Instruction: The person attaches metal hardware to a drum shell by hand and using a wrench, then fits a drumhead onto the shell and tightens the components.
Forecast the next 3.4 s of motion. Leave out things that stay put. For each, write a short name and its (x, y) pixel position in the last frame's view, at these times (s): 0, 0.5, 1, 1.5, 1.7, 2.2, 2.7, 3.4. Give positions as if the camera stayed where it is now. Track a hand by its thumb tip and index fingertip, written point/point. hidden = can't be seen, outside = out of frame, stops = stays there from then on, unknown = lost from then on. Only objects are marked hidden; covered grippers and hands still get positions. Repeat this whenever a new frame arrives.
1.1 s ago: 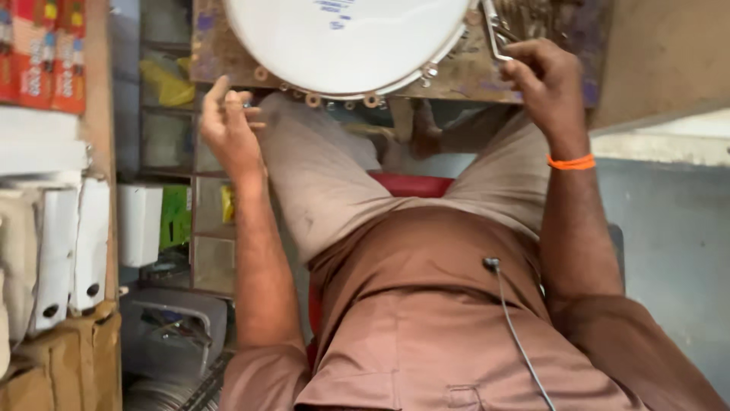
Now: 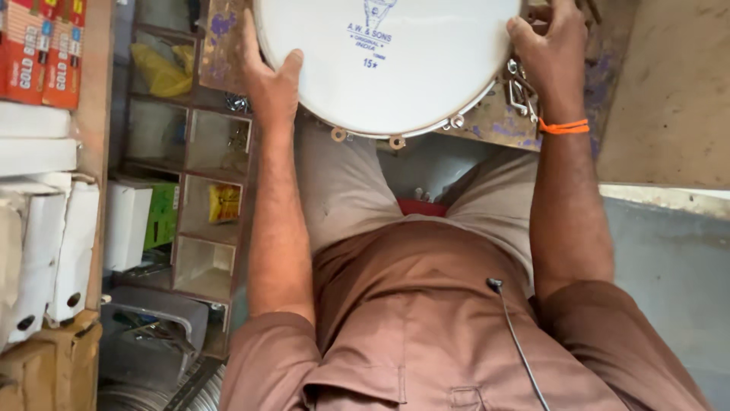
drum with white drumhead: (383, 23) (380, 25) (386, 28) (385, 37) (386, 39) (399, 7) stops
left hand: (298, 55)/(249, 12) (276, 53)/(249, 7) (424, 136)/(410, 99) (426, 111)/(422, 114) (424, 113)/(422, 116) (419, 115)/(418, 114) outside (273, 13)/outside
right hand: (517, 25)/outside (527, 29)/(531, 25) (483, 98)/(483, 81) (457, 104)/(469, 100) (452, 107)/(467, 103) (456, 108)/(464, 100) (462, 114)/(474, 102) (484, 112)/(485, 91)

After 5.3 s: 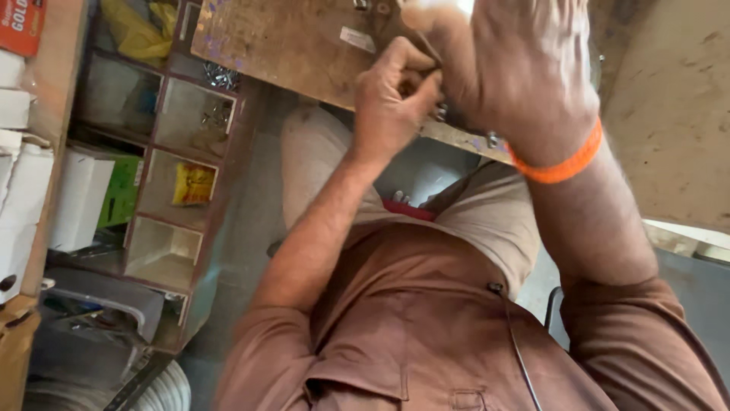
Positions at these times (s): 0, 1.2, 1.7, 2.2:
drum with white drumhead: (468, 29) (442, 29) (396, 19) (460, 13)
left hand: (429, 76)/(426, 61) (330, 39)/(324, 37) (292, 58)/(285, 42) (460, 177)/(476, 135)

